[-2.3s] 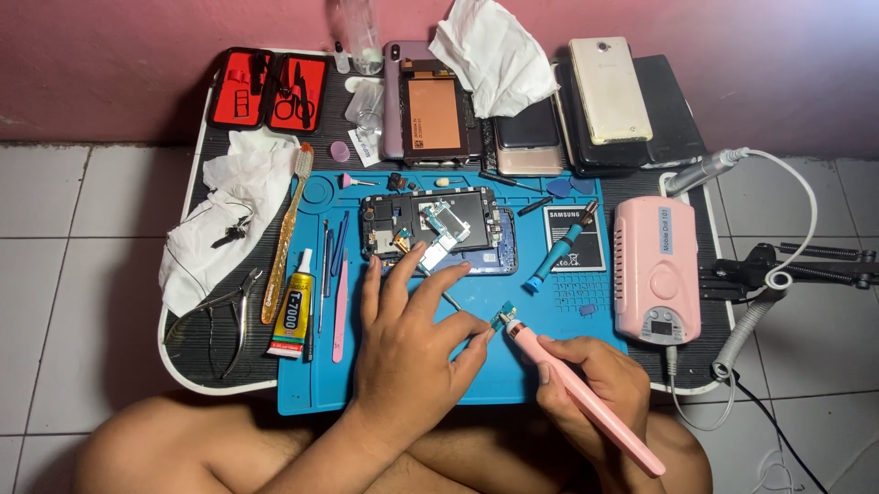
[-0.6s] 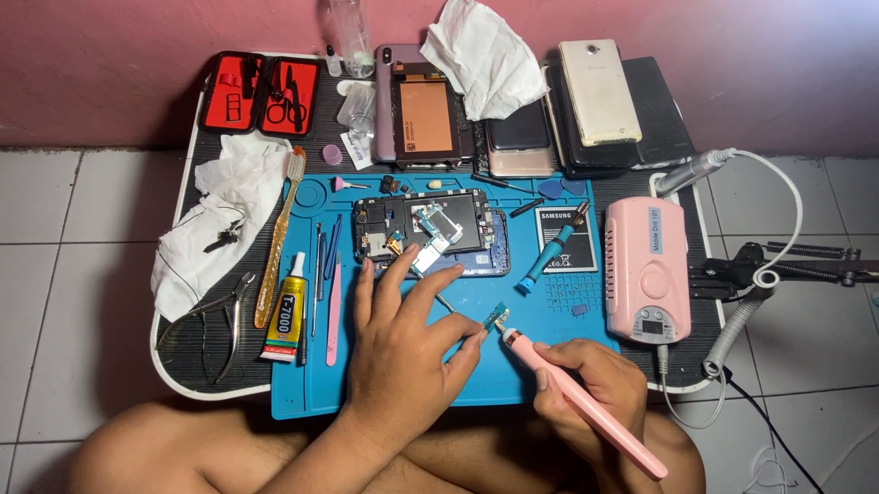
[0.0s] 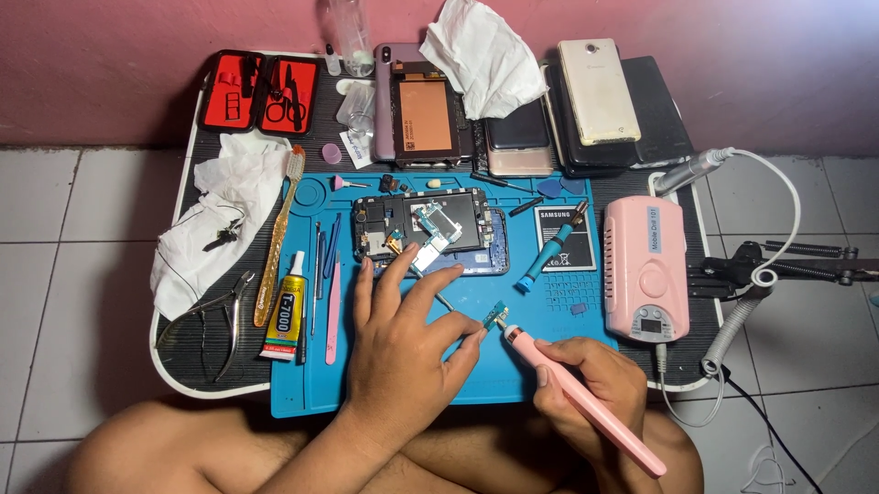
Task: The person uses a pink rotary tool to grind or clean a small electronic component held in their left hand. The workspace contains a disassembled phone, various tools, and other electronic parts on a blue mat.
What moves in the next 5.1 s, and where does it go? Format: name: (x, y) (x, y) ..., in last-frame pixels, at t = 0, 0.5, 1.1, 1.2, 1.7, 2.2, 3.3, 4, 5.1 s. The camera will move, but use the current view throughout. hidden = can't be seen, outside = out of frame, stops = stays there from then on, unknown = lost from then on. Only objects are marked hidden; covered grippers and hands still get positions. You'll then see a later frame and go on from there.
pink rotary tool handpiece: (582, 398) (583, 398) (584, 398) (585, 398) (583, 395) (578, 390) stops

